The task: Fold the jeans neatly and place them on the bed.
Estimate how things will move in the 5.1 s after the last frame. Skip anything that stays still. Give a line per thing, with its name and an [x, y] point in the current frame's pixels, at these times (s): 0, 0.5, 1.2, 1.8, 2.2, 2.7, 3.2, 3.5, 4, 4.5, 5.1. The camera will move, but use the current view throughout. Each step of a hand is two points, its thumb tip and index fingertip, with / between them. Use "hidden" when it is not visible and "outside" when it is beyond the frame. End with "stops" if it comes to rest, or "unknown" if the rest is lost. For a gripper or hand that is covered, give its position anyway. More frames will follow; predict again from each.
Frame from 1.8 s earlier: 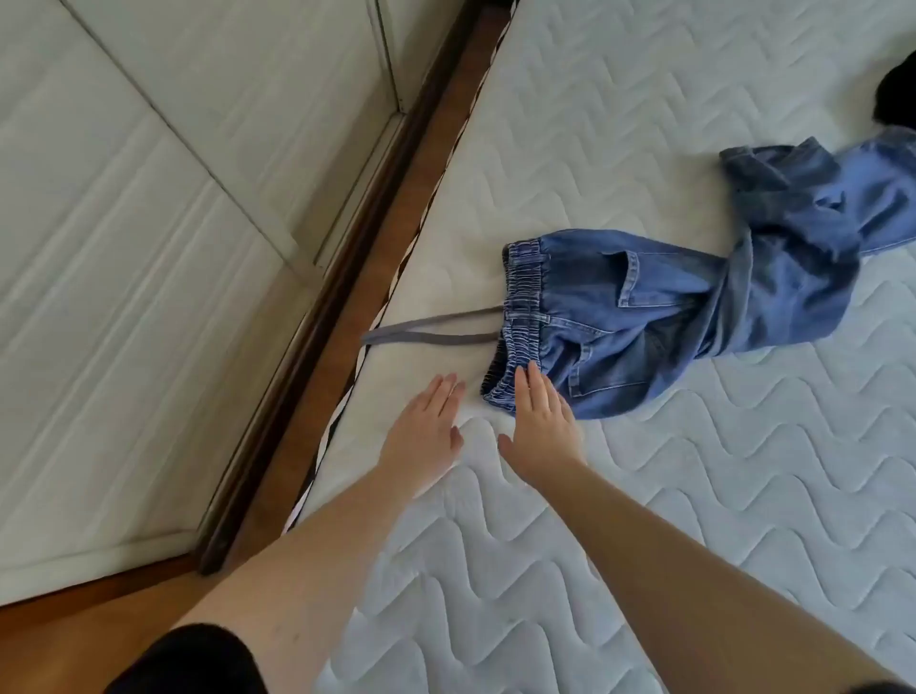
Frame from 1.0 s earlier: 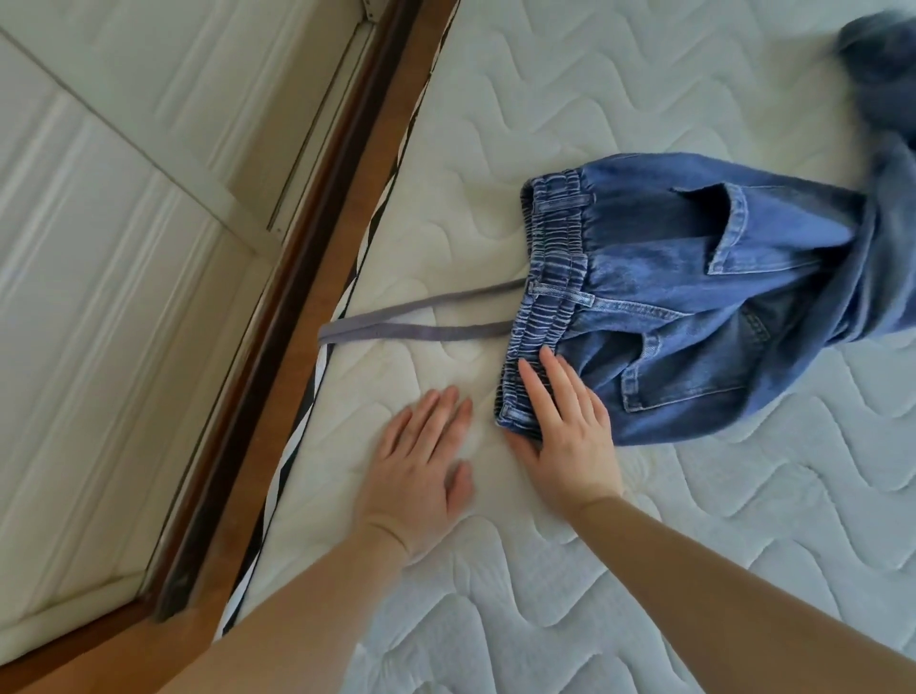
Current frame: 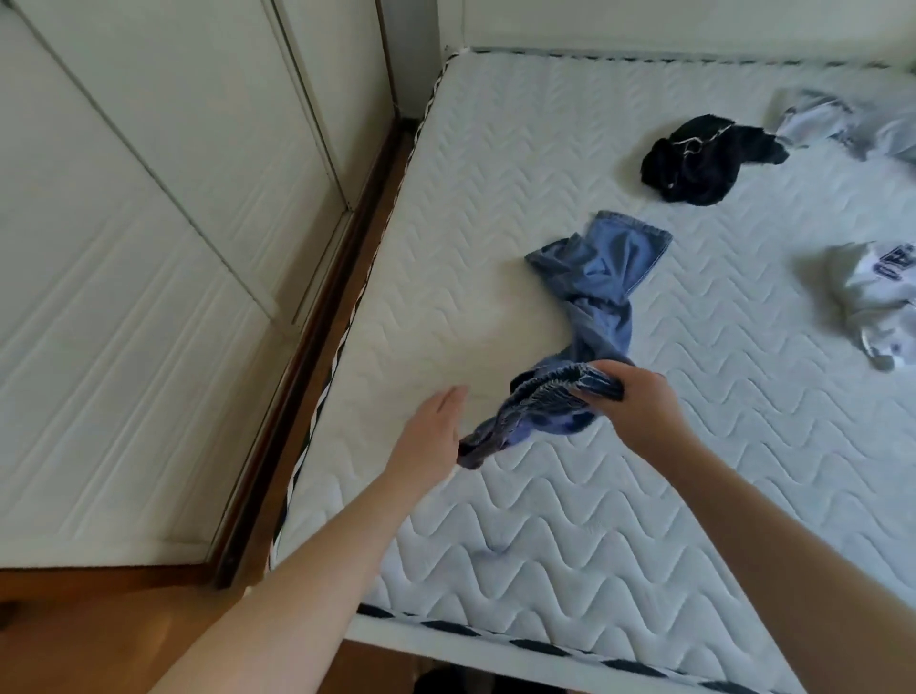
blue denim jeans: [590, 343] [610, 414] [617, 379] [642, 417] [790, 416] outside outside outside outside outside outside
left hand: [448, 425]/[462, 385] [531, 490]/[563, 481] [513, 473]/[523, 382] unknown
right hand: [577, 390]/[573, 379] [816, 257]/[826, 308] outside unknown

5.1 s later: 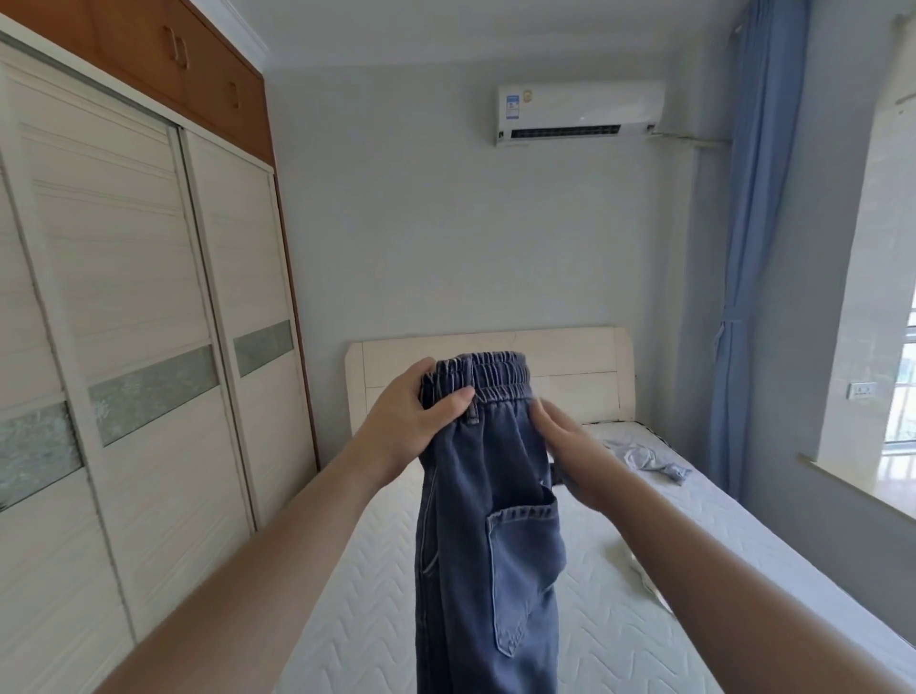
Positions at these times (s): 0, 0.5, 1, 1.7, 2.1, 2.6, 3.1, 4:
blue denim jeans: [490, 551] [508, 540] [492, 551] [496, 584] [480, 622] [547, 606] [593, 591] [798, 499]
left hand: [475, 387]/[465, 383] [444, 422]/[414, 384] [426, 460]/[425, 337] [435, 448]/[439, 416] [458, 464]/[459, 451] [541, 448]/[537, 432] [628, 427]/[618, 411] [710, 396]/[703, 378]
right hand: [524, 401]/[513, 406] [507, 397]/[508, 388] [493, 410]/[506, 386] [460, 437]/[474, 421] [538, 487]/[533, 503] [589, 582]/[579, 622] [661, 545]/[637, 567] [889, 443]/outside

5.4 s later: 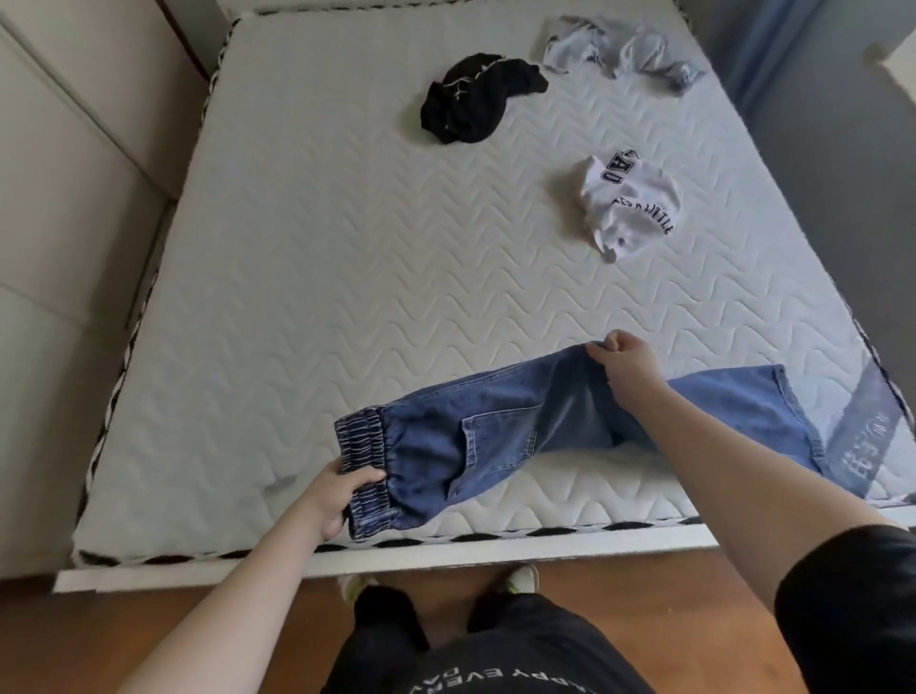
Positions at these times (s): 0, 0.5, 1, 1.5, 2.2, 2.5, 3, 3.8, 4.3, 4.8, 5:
blue denim jeans: [565, 405] [410, 425] [340, 425] [346, 434] [346, 434] [346, 434] [361, 428] [323, 419] [311, 420] [310, 404] [310, 404]
left hand: [381, 479]/[382, 465] [212, 499]/[209, 484] [131, 486]/[120, 464] [184, 461]/[179, 437] [405, 449]/[417, 423] [454, 462]/[465, 439] [468, 465]/[478, 434] [378, 434]/[389, 416] [200, 433]/[218, 408] [290, 434]/[305, 409] [341, 418]/[360, 396]
right hand: [591, 348]/[609, 355] [381, 359]/[388, 353] [302, 356]/[299, 350] [324, 398]/[328, 384] [511, 477]/[522, 435] [543, 505]/[549, 447] [565, 452]/[557, 447] [420, 432]/[402, 413] [389, 430]/[394, 407] [411, 428]/[419, 408] [449, 428]/[456, 408]

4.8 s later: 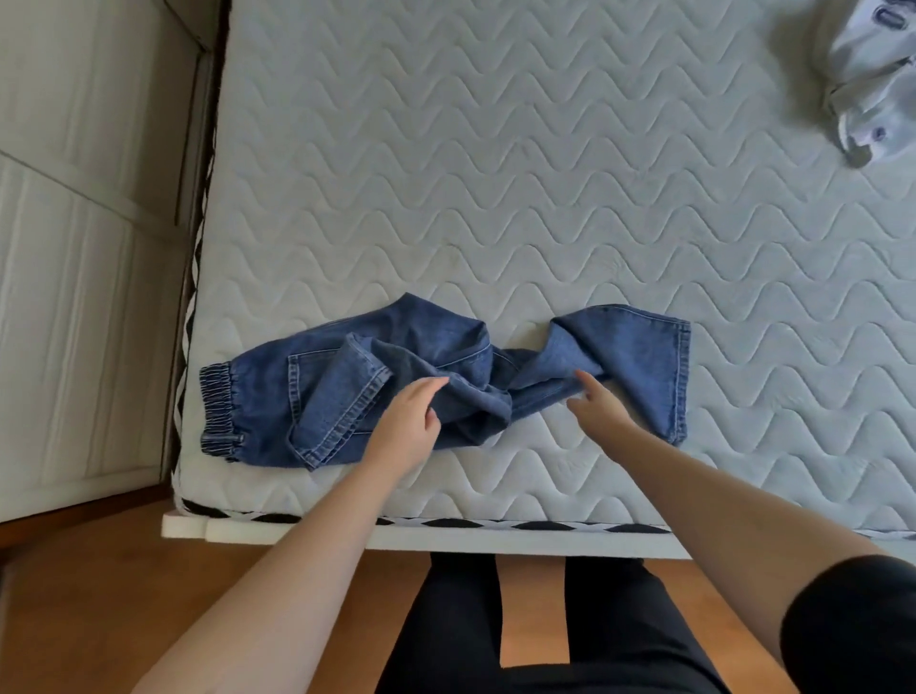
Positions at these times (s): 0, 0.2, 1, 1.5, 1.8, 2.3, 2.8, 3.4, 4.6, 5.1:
blue denim jeans: [447, 375] [447, 375] [500, 336] [705, 398] [716, 390] [739, 401] [748, 403] [677, 406] [562, 375] [553, 389]
left hand: [428, 408]/[443, 373] [491, 389]/[512, 358] [617, 340]/[602, 313] [793, 381]/[778, 369] [811, 336]/[811, 326] [863, 328]/[848, 322] [860, 316]/[852, 316] [732, 319]/[744, 315] [444, 384]/[443, 376] [514, 413]/[478, 410]
right hand: [571, 401]/[573, 370] [618, 402]/[621, 373] [716, 387]/[719, 380] [850, 428]/[863, 421] [820, 443]/[818, 440] [882, 432]/[893, 453] [887, 423]/[889, 432] [800, 439]/[793, 418] [524, 424]/[532, 384] [534, 456]/[509, 418]

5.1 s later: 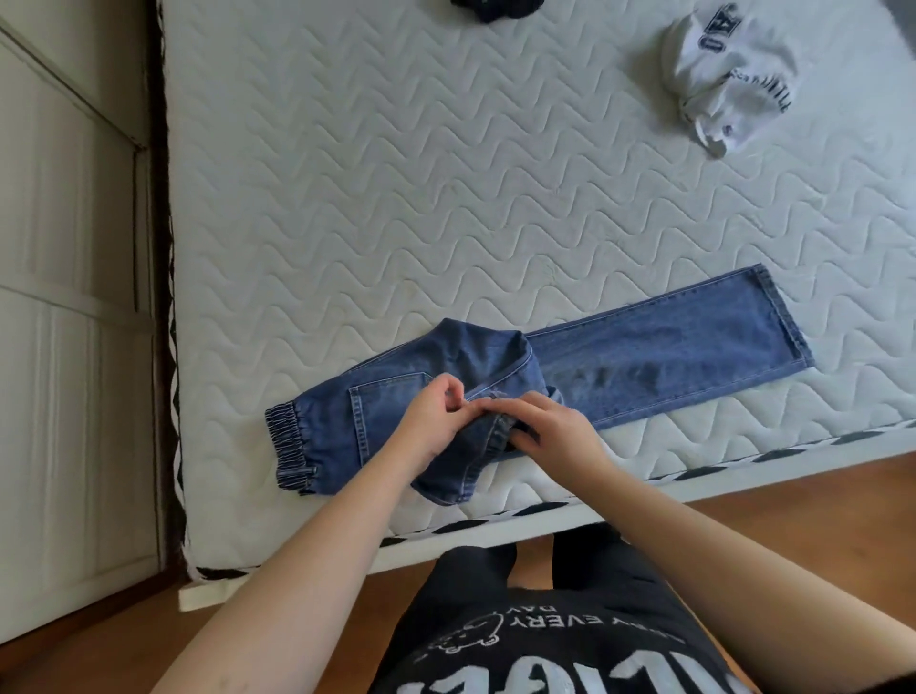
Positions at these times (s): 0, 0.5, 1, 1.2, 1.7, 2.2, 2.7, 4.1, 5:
blue denim jeans: [515, 372] [530, 406] [610, 429] [568, 419] [557, 413] [574, 391] [610, 364] [555, 403] [555, 403]
left hand: [489, 401]/[460, 405] [655, 405]/[597, 349] [915, 464]/[791, 363] [747, 427]/[735, 362] [640, 306]/[629, 288] [774, 246]/[764, 248] [870, 224]/[860, 219] [809, 263]/[809, 253] [523, 353]/[521, 340]
right hand: [512, 431]/[485, 404] [699, 396]/[682, 365] [876, 389]/[883, 364] [849, 348]/[838, 326] [832, 306]/[846, 344] [871, 360]/[881, 358] [914, 345]/outside [872, 366]/[866, 364] [642, 355]/[635, 339]

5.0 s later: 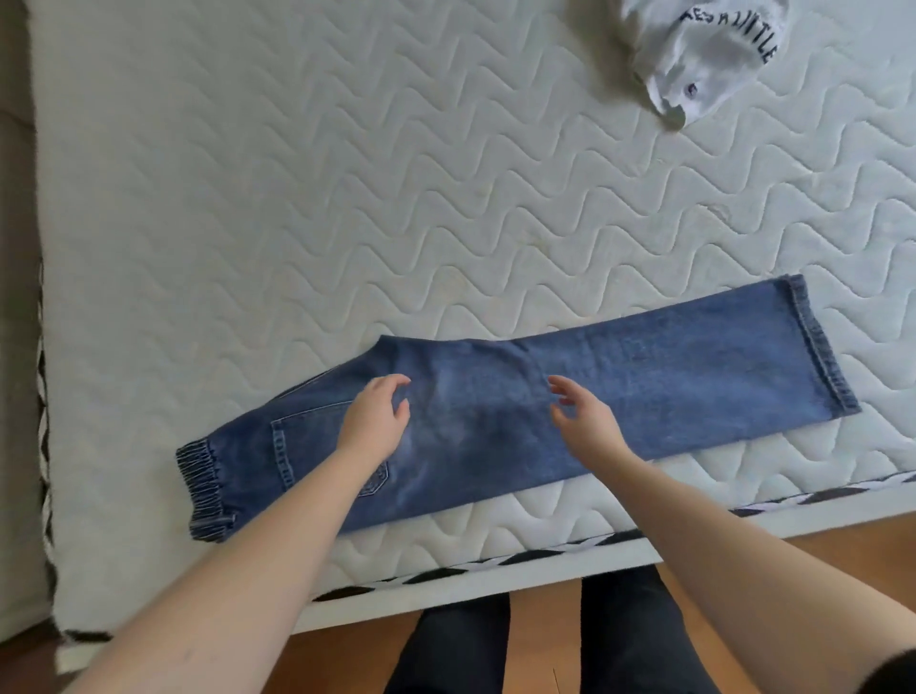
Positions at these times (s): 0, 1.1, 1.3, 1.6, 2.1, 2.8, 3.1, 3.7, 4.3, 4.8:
blue denim jeans: [501, 415] [508, 433] [497, 434] [495, 431] [486, 438] [490, 426] stops
left hand: [404, 400]/[407, 380] [398, 351]/[383, 356] [393, 348]/[387, 344] [386, 367]/[386, 360] [396, 438]/[398, 404] [401, 418]/[397, 392] [409, 421]/[395, 381] [399, 437]/[391, 398] [448, 408]/[443, 376] [608, 408]/[630, 370]
right hand: [554, 401]/[551, 376] [553, 328]/[544, 319] [513, 359]/[501, 356] [488, 374]/[481, 366] [460, 377]/[457, 390] [506, 377]/[515, 340] [517, 363]/[539, 329] [484, 388]/[486, 352] [611, 371]/[626, 338] [756, 388]/[798, 353]

